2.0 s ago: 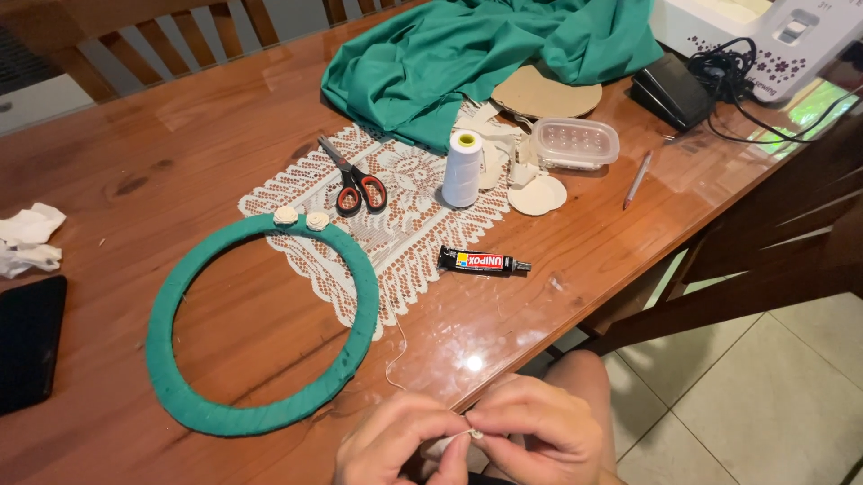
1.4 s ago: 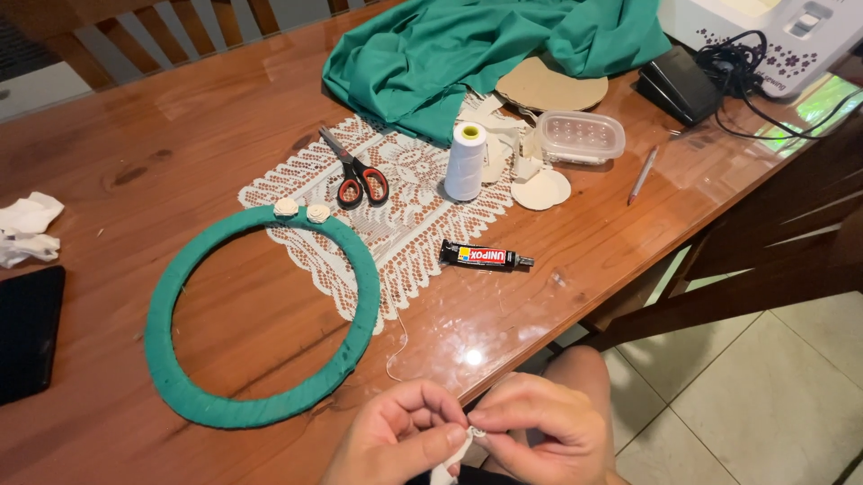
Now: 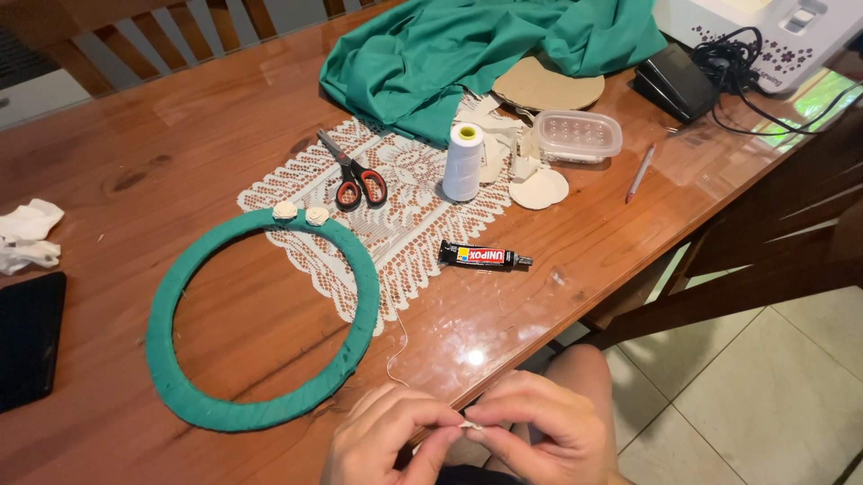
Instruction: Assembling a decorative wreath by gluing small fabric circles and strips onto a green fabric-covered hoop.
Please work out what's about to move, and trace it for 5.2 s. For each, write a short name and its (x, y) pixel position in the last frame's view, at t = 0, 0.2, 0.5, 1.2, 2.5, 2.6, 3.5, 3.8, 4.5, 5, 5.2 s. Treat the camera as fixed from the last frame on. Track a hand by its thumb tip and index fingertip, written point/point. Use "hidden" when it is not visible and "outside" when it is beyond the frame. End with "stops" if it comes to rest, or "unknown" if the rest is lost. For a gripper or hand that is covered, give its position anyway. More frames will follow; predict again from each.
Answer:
cream fabric strip with rolled end: (468, 426) (463, 433) (464, 432) (480, 407) (539, 421) (534, 421) (513, 435) (505, 432) (505, 442) (476, 435) (506, 434)
left hand: (458, 419)/(458, 423) (455, 425)/(455, 431) (454, 424)/(452, 434) (462, 411)/(489, 384) (534, 412)/(538, 413) (528, 411)/(530, 420) (504, 429)/(497, 436) (496, 425)/(491, 431) (495, 436)/(489, 443) (500, 436)/(502, 424) (488, 433)/(507, 435)
right hand: (472, 434)/(472, 413) (469, 436)/(473, 417) (468, 437)/(471, 419) (523, 437)/(506, 411) (540, 428)/(542, 416) (537, 428)/(540, 413) (511, 444)/(511, 424) (502, 441)/(513, 428) (498, 453)/(501, 425) (505, 450)/(514, 429) (501, 450)/(514, 430)

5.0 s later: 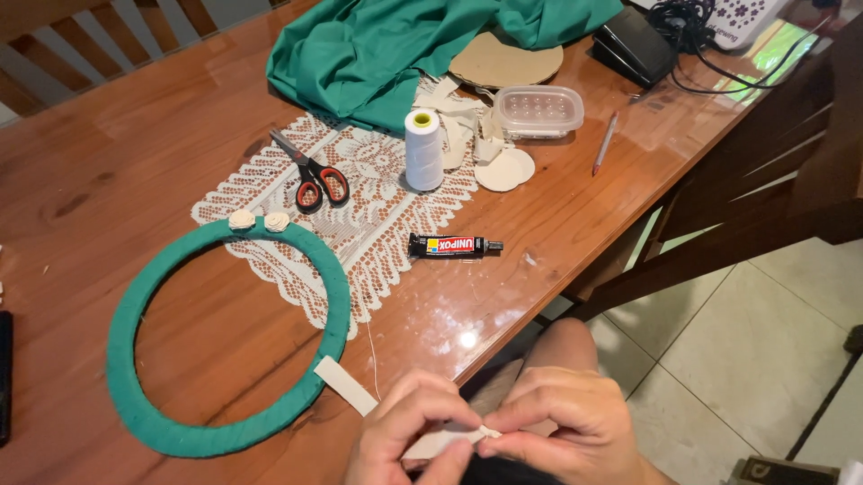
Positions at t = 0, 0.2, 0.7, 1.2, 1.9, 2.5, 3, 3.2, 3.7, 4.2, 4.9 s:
cream fabric strip with rolled end: (452, 438) (482, 433) (479, 436) (433, 439) (444, 442) (439, 448) (443, 432) (445, 430) (459, 416) (450, 425) (467, 416)
left hand: (476, 436)/(479, 423) (465, 433)/(483, 434) (477, 428)/(477, 432) (468, 413)/(463, 423) (470, 423)/(470, 429) (467, 423)/(466, 430) (461, 416)/(461, 417) (458, 415)/(462, 418) (473, 412)/(469, 400) (463, 415)/(461, 413) (456, 407)/(461, 421)
right hand: (481, 450)/(490, 427) (478, 450)/(490, 428) (477, 451)/(488, 421) (475, 435)/(468, 406) (469, 434)/(473, 394) (471, 437)/(474, 414) (466, 431)/(470, 402) (466, 422)/(463, 391) (471, 417)/(472, 408) (470, 419)/(469, 410) (470, 421)/(467, 400)

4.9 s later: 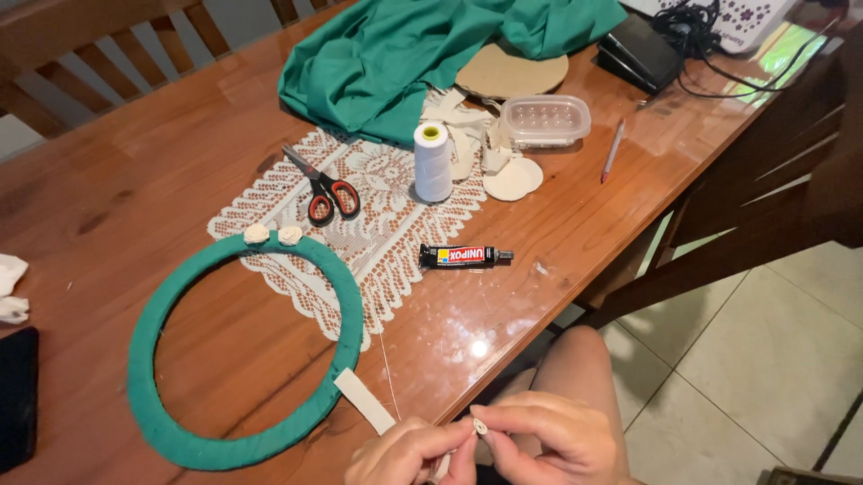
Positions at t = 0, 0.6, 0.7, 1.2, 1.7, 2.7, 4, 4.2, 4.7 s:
cream fabric strip with rolled end: (479, 427) (461, 397) (454, 389) (436, 337) (438, 361) (475, 343) (478, 356) (475, 365) (465, 354)
left hand: (468, 418)/(474, 432) (457, 396)/(456, 393) (447, 387)/(447, 386) (422, 335)/(432, 331) (431, 350)/(430, 358) (476, 368)/(460, 282) (477, 368)/(471, 348) (485, 374)/(476, 356) (461, 354)/(454, 357)
right hand: (483, 432)/(479, 411) (466, 404)/(466, 391) (460, 393)/(453, 378) (444, 339)/(446, 329) (447, 354)/(452, 340) (489, 325)/(497, 318) (484, 365)/(484, 351) (483, 367)/(487, 336) (471, 356)/(478, 348)

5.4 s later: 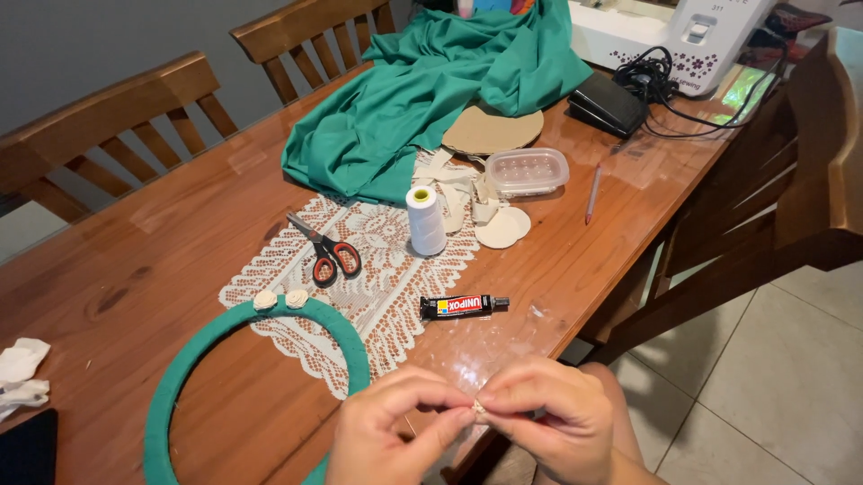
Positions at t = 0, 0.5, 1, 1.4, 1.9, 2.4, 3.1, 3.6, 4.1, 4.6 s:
left hand: (478, 418)/(472, 404) (475, 408)/(475, 400) (475, 417)/(476, 412) (484, 413)/(478, 414) (479, 414)/(475, 409) (475, 419)/(471, 416) (466, 408)/(467, 404) (479, 411)/(471, 425) (472, 409)/(462, 420) (468, 405)/(464, 416)

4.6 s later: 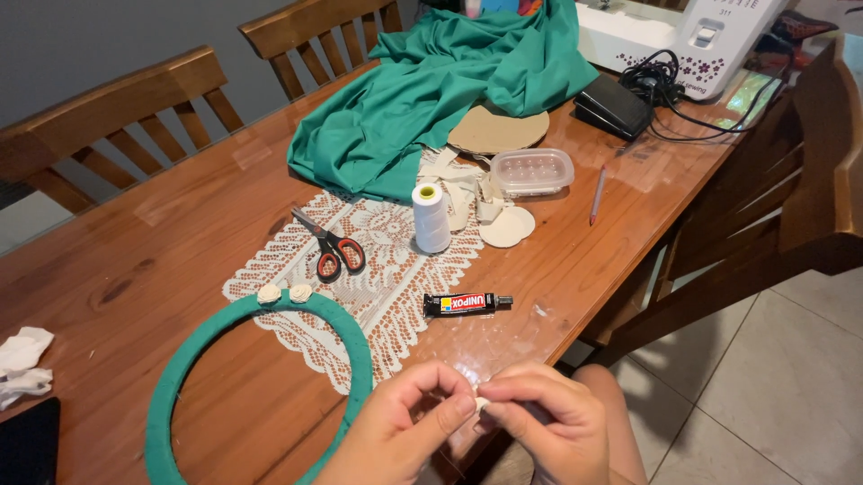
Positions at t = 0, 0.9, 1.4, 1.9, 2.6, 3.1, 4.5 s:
cream fabric strip with rolled end: (479, 406) (535, 337) (549, 373) (562, 366) (518, 383) (523, 424) (530, 400)
left hand: (471, 401)/(467, 412) (363, 298)/(354, 272) (485, 379)/(490, 356) (382, 332)/(381, 325) (525, 416)/(528, 401) (522, 422)/(504, 446) (520, 417)/(529, 405)
right hand: (489, 409)/(484, 392) (653, 365)/(639, 349) (633, 380)/(619, 372) (681, 388)/(678, 368) (546, 425)/(537, 410) (532, 431)/(529, 420) (525, 406)/(527, 389)

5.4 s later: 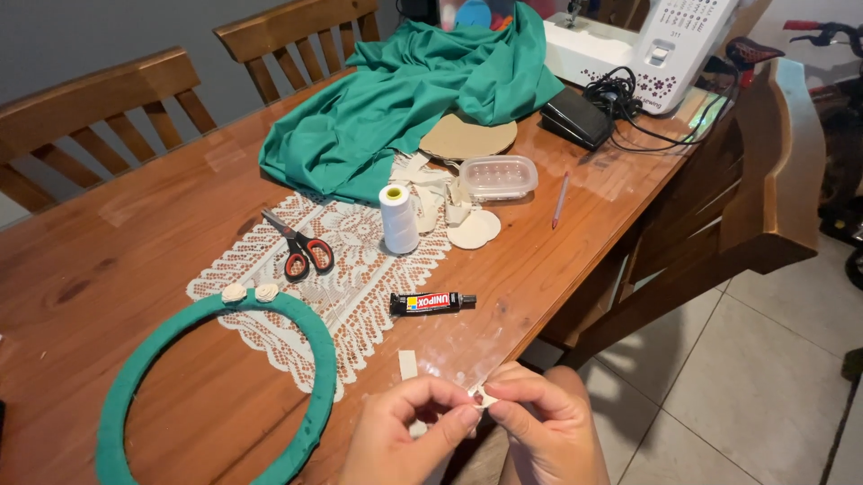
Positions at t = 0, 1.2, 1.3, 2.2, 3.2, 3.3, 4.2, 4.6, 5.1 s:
cream fabric strip with rolled end: (479, 399) (465, 421) (470, 419) (459, 416) (475, 404) (472, 396) (478, 402) (469, 418) (468, 423)
left hand: (475, 412)/(471, 411) (468, 423)/(466, 426) (467, 415)/(467, 407) (469, 415)/(460, 417) (473, 409)/(468, 403) (479, 406)/(471, 402) (469, 406)/(473, 401) (466, 407)/(465, 421) (469, 409)/(454, 402)
right hand: (493, 409)/(493, 394) (479, 424)/(473, 415) (484, 414)/(483, 409) (484, 417)/(479, 405) (485, 413)/(483, 399) (485, 408)/(483, 394) (486, 413)/(484, 399) (489, 415)/(484, 404) (481, 414)/(483, 406)

